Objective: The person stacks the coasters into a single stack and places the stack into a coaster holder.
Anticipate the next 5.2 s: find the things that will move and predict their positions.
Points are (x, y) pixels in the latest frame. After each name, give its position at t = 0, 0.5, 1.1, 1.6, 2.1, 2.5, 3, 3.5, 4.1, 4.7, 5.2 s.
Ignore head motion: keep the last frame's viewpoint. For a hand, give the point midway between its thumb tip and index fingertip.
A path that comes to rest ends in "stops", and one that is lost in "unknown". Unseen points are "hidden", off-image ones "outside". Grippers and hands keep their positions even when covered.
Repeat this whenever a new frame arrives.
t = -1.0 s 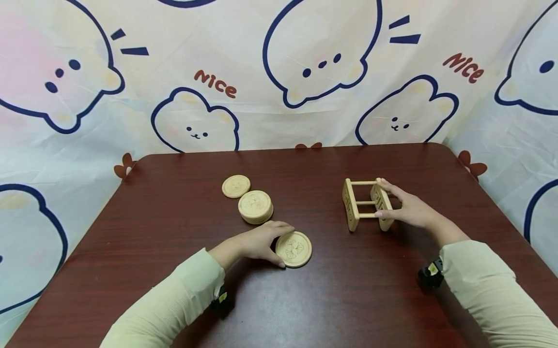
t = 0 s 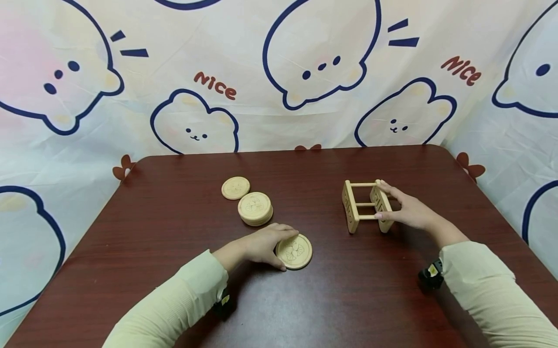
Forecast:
round wooden coaster: (294, 251) (293, 253) (290, 244) (284, 232) (272, 217) (265, 211) (258, 209) (253, 206) stops
left hand: (287, 250) (287, 251) (283, 244) (276, 231) (265, 218) (258, 212) (251, 209) (245, 206) stops

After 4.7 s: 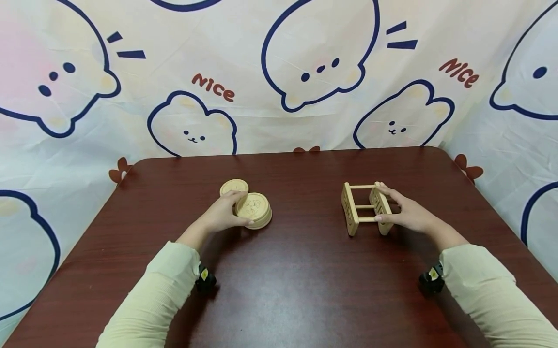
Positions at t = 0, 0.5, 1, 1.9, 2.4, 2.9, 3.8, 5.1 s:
left hand: (244, 207) (245, 207) (242, 202) (224, 184) (224, 189) (226, 189) (228, 188) (223, 182)

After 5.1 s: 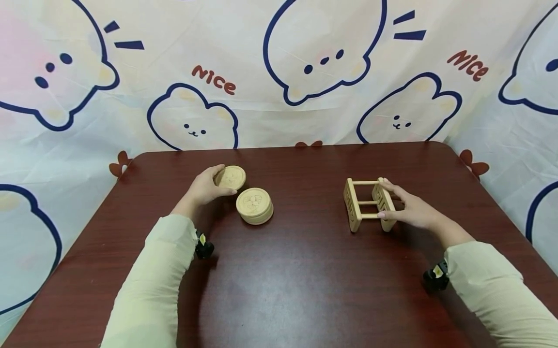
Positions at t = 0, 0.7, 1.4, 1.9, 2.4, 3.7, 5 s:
round wooden coaster: (230, 178) (238, 180) (246, 190) (250, 197) stops
left hand: (224, 178) (232, 179) (241, 190) (244, 196) (246, 199) (247, 198) (237, 192)
right hand: (374, 196) (374, 196) (374, 196) (374, 196) (374, 196) (374, 195) (317, 194)

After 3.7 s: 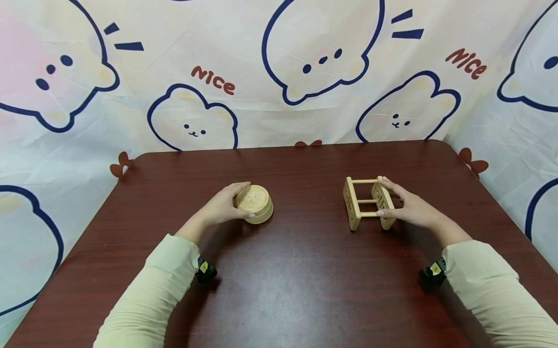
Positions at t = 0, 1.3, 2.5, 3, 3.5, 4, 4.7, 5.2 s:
left hand: (247, 198) (237, 192) (240, 198) (240, 199) (239, 199) (237, 200) stops
right hand: (374, 194) (316, 193) (264, 202) (259, 198) (264, 195) (261, 201) (253, 204) (250, 208)

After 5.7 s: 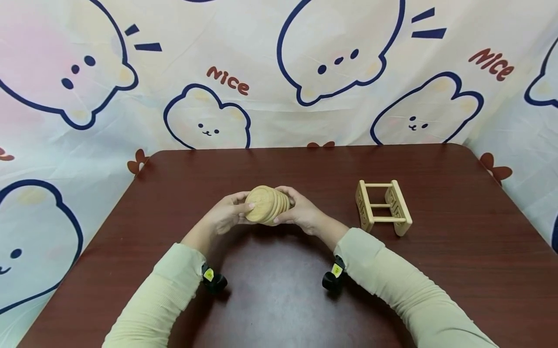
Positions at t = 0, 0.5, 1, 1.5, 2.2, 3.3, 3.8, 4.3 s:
stack of round wooden coasters: (267, 205) (285, 203) (307, 198) (328, 194) (359, 189) (386, 191) (392, 191) (391, 196)
left hand: (251, 200) (269, 197) (291, 194) (311, 188) (342, 181) (371, 182) (377, 182) (377, 185)
right hand: (268, 206) (286, 201) (308, 198) (328, 193) (359, 186) (385, 189) (391, 189) (391, 191)

